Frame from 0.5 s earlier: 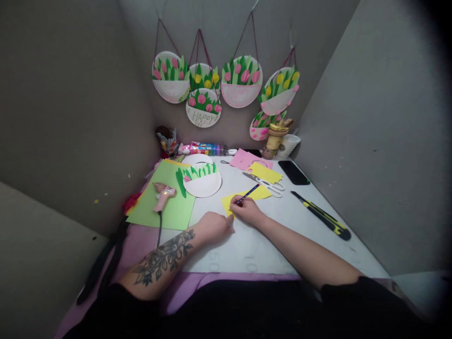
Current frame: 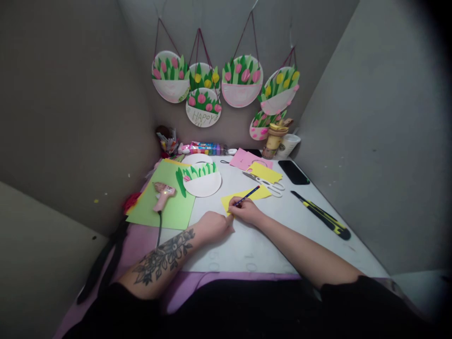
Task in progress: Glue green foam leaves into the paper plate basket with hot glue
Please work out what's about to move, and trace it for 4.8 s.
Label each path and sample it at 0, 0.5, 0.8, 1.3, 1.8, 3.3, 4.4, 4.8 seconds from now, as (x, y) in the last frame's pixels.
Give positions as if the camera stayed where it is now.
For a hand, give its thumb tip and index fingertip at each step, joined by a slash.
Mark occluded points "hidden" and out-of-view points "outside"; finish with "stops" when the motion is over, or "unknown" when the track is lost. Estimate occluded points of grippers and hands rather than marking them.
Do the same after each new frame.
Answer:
dark blue pencil: (247, 196) (254, 192) (249, 195) (246, 197) (253, 192) (251, 203) (255, 201) (255, 200)
left hand: (232, 229)/(228, 221) (232, 229)/(229, 221) (232, 228)/(228, 222) (232, 228)/(229, 221) (229, 226)/(226, 222) (218, 215)/(226, 212) stops
right hand: (231, 209)/(231, 210) (234, 199)/(235, 201) (232, 204)/(233, 207) (232, 207)/(232, 209) (234, 199)/(236, 201) (234, 210)/(235, 211) (240, 213)/(241, 212) (240, 212)/(242, 212)

